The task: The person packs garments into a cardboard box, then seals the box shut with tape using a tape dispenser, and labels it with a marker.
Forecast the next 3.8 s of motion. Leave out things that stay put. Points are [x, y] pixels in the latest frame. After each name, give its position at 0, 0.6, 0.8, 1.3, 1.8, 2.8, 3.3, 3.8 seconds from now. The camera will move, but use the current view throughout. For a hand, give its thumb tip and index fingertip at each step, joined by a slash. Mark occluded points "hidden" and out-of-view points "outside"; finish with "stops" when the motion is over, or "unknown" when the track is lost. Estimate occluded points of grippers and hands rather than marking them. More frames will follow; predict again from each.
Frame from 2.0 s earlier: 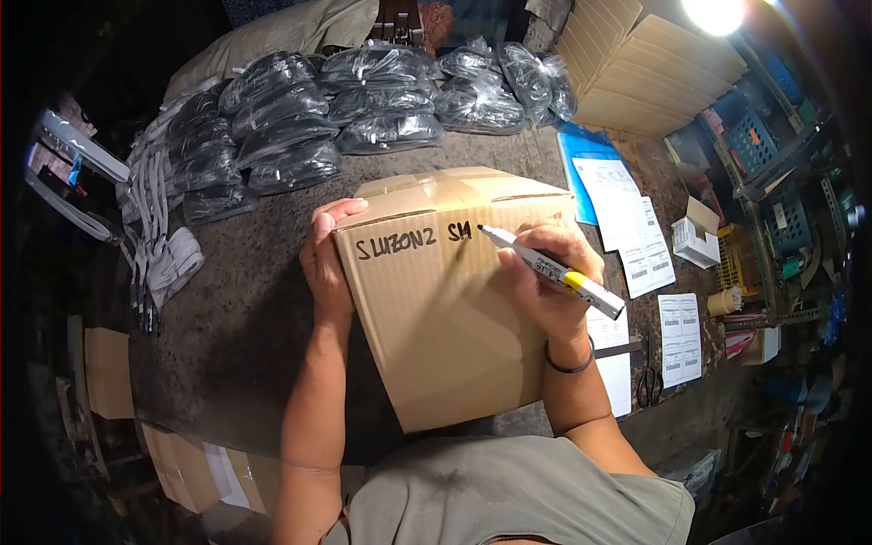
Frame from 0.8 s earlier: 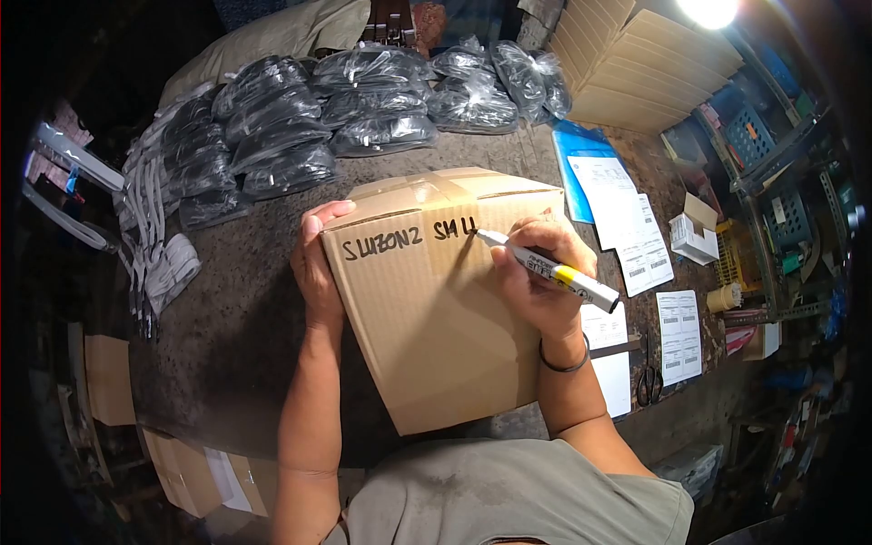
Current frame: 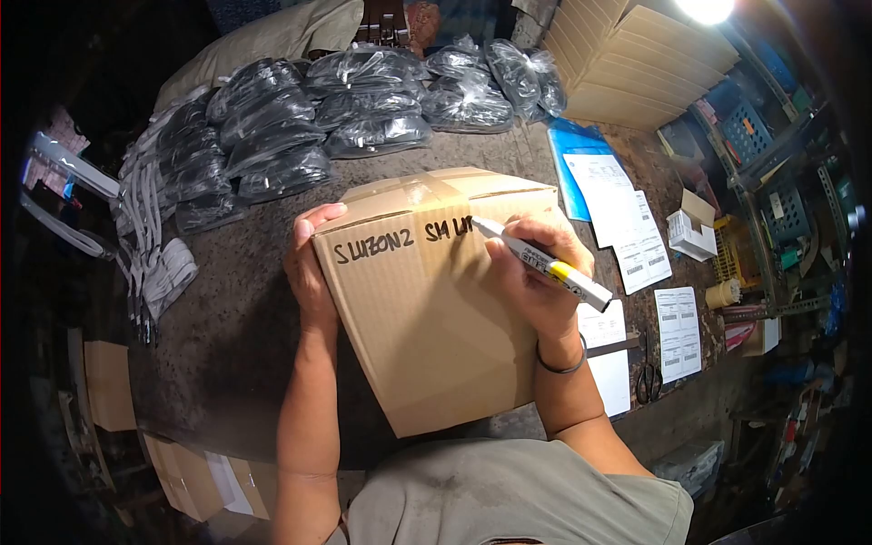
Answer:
taped cardboard box with handwritten label: [440, 300] [430, 300] [388, 286] [370, 296] [375, 295] [433, 295] stops
white marker with yellow band: [545, 264] [583, 269] [560, 272] [548, 272] [553, 273] [575, 265] stops
left hand: [294, 225]/[339, 216] [290, 225]/[332, 213] [298, 222]/[300, 196] [292, 233]/[265, 203] [305, 234]/[276, 201] [288, 225]/[331, 212] stops
right hand: [493, 244]/[513, 232] [537, 242]/[551, 218] [531, 239]/[546, 224] [522, 238]/[545, 231] [530, 238]/[554, 223] [519, 238]/[542, 230] [522, 239]/[545, 234] [529, 230]/[551, 223]

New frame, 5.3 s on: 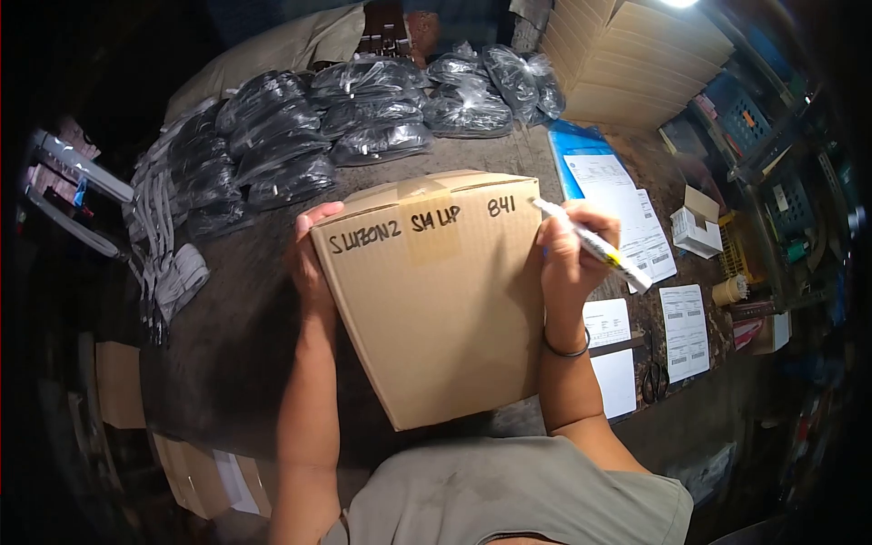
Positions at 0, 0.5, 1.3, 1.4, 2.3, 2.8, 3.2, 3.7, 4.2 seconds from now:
taped cardboard box with handwritten label: [436, 294] [443, 317] [448, 379] [448, 379] [448, 379] [448, 379] [448, 379] [448, 379] [404, 382]
white marker with yellow band: [597, 247] [598, 271] [595, 448] [627, 480] outside outside outside [605, 365] hidden
left hand: [294, 220]/[334, 211] [299, 259]/[336, 249] [312, 534]/[329, 501] outside outside outside outside [352, 377]/[359, 362] [326, 433]/[355, 401]
right hand: [556, 220]/[573, 211] [569, 239]/[570, 225] [579, 438]/[583, 421] [598, 477]/[603, 463] outside/[587, 532] outside outside [576, 370]/[572, 380] [500, 352]/[476, 345]

